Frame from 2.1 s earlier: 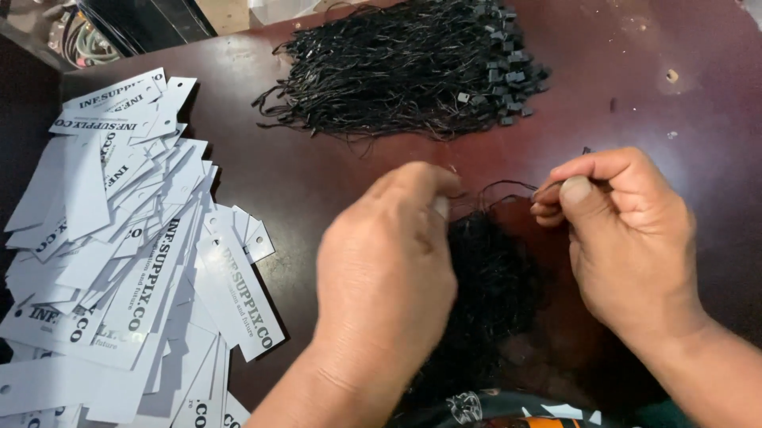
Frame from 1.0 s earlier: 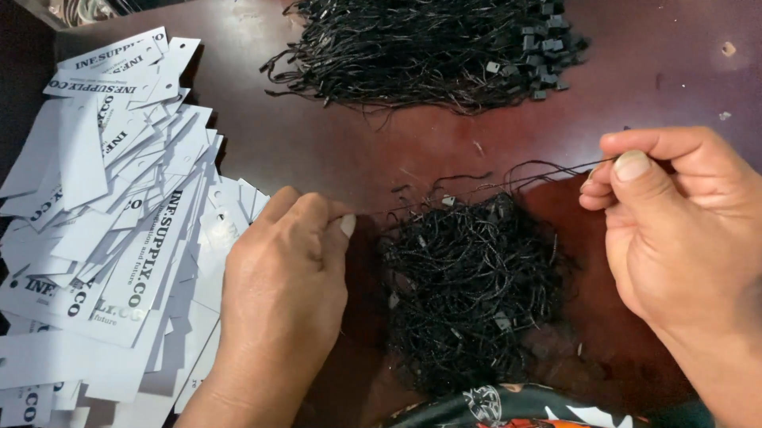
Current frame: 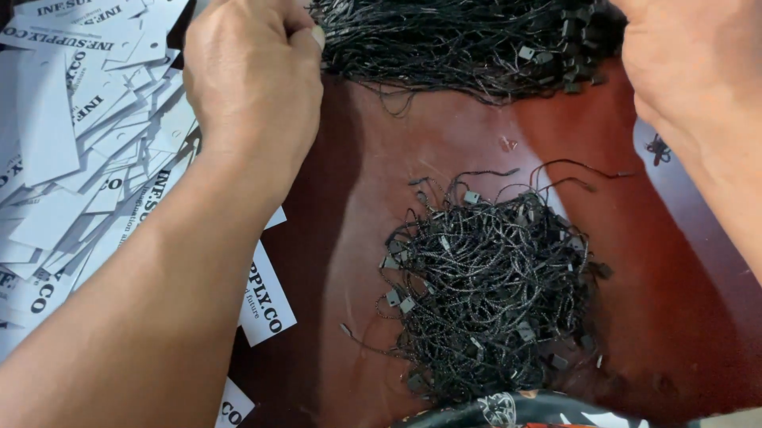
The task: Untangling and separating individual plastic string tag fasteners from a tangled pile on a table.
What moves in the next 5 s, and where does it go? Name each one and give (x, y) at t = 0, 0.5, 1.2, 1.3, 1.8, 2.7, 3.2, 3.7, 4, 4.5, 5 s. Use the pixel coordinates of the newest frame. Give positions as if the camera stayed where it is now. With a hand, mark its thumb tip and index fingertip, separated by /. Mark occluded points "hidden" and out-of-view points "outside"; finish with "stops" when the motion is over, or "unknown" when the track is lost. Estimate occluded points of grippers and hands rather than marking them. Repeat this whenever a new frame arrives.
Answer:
black string tag fastener: hidden hidden (590, 251) (594, 248) (618, 227) (623, 218) (623, 199) (601, 206) (600, 197) (605, 200) (635, 188)
left hand: (293, 40)/(312, 62) (299, 67)/(282, 30) (509, 232)/(501, 224) (509, 233)/(502, 223) (561, 232)/(543, 183) (641, 257)/(648, 179) (590, 210)/(575, 228) (571, 191)/(563, 225) (524, 157)/(535, 200) (542, 180)/(500, 132) (616, 216)/(592, 240)

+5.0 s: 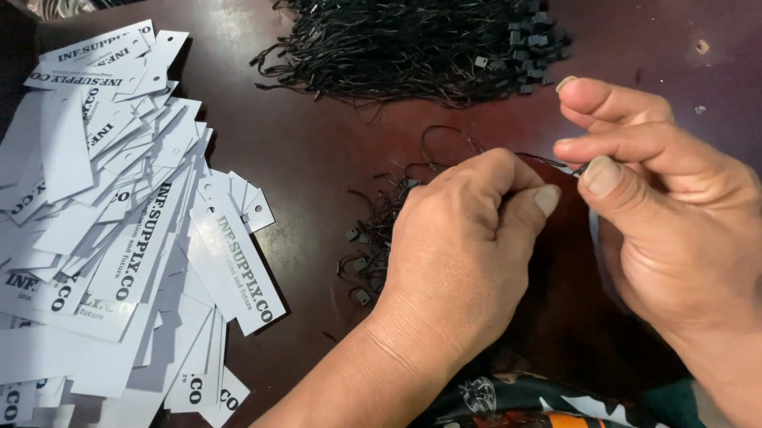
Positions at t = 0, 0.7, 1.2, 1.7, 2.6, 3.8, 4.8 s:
black string tag fastener: (560, 166) (523, 208) (526, 200) (524, 206) (543, 204) (566, 205) (560, 202)
left hand: (545, 192)/(529, 216) (502, 183)/(501, 199) (503, 186)/(501, 204) (505, 188)/(503, 203) (525, 207)/(512, 213) (578, 230)/(556, 257) (550, 231)/(527, 208)
right hand: (579, 174)/(575, 154) (662, 184)/(642, 100) (605, 238)/(608, 106) (563, 250)/(571, 122) (549, 192)/(546, 200) (578, 173)/(565, 184) (587, 162)/(586, 169)

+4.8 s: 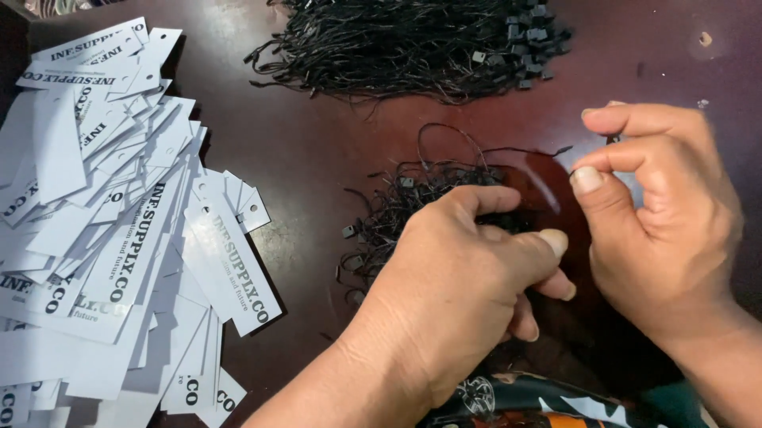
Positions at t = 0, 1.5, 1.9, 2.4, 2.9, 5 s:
black string tag fastener: (564, 202) (567, 176) (557, 160) (506, 162) (480, 168) (437, 35)
left hand: (555, 232)/(530, 208) (541, 206)/(527, 208) (532, 162)/(538, 193) (438, 158)/(444, 194) (375, 173)/(383, 215) (301, 54)/(300, 70)
right hand: (592, 161)/(592, 168) (606, 153)/(605, 160) (577, 164)/(581, 174) (580, 164)/(584, 172) (577, 165)/(582, 176) (577, 17)/(567, 11)

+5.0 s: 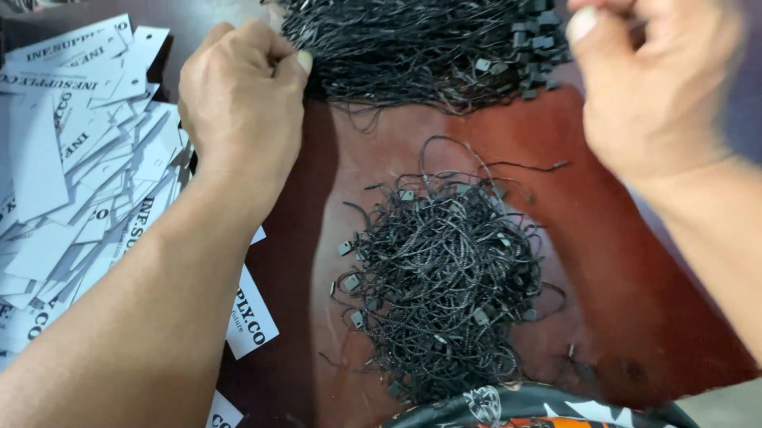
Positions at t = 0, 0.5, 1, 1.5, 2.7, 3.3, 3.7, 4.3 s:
black string tag fastener: (438, 40) (435, 47) (430, 10) outside (436, 21) hidden hidden hidden
left hand: (295, 56)/(294, 73) (292, 58)/(290, 76) outside/(390, 18) outside/(271, 12) (324, 51)/(315, 64) (285, 75)/(281, 26) (480, 210)/(489, 194) (486, 214)/(480, 196)
right hand: (583, 25)/(573, 18) (592, 34)/(583, 34) (426, 25)/outside outside outside (650, 90)/(628, 66) (516, 217)/(502, 193) (553, 200)/(549, 200)

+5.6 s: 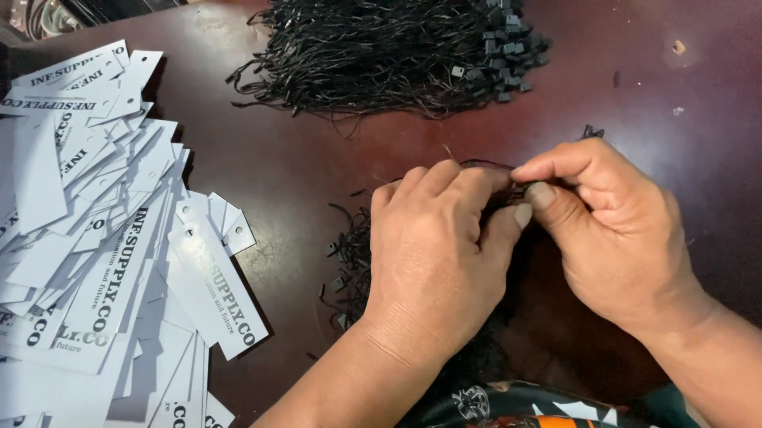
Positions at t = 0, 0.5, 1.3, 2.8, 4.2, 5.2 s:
black string tag fastener: (518, 190) (516, 197) (525, 208) hidden (520, 180) (517, 182)
left hand: (513, 209)/(504, 192) (512, 221)/(512, 172) (532, 216)/(514, 220) (557, 219)/(548, 207) (489, 193)/(485, 203) (521, 227)/(507, 131)
right hand: (533, 184)/(529, 174) (524, 192)/(523, 183) (516, 220)/(531, 204) (548, 208)/(516, 202) (564, 165)/(541, 165) (543, 187)/(534, 178)

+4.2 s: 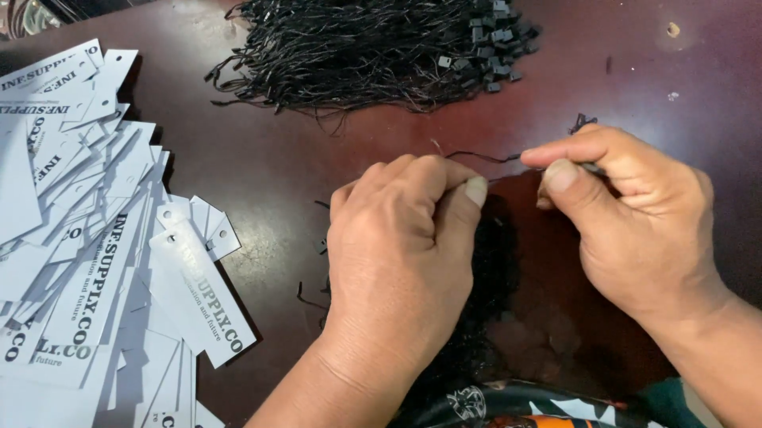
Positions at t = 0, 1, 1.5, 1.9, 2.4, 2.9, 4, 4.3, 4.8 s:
black string tag fastener: (510, 176) (508, 178) (520, 162) (536, 171) (536, 179) (515, 166) (529, 158) (519, 152) (521, 147)
left hand: (477, 190)/(473, 201) (511, 225)/(493, 126) (486, 177)/(484, 159) (520, 195)/(517, 179) (530, 239)/(511, 136) (443, 186)/(446, 198) (488, 208)/(486, 227) (439, 212)/(437, 205) (507, 219)/(509, 226)
right hand: (554, 159)/(531, 160) (534, 182)/(525, 173) (545, 168)/(551, 151) (541, 173)/(550, 167) (554, 174)/(548, 176) (589, 136)/(580, 141) (585, 109)/(586, 103) (610, 100)/(612, 98) (609, 73)/(607, 73)

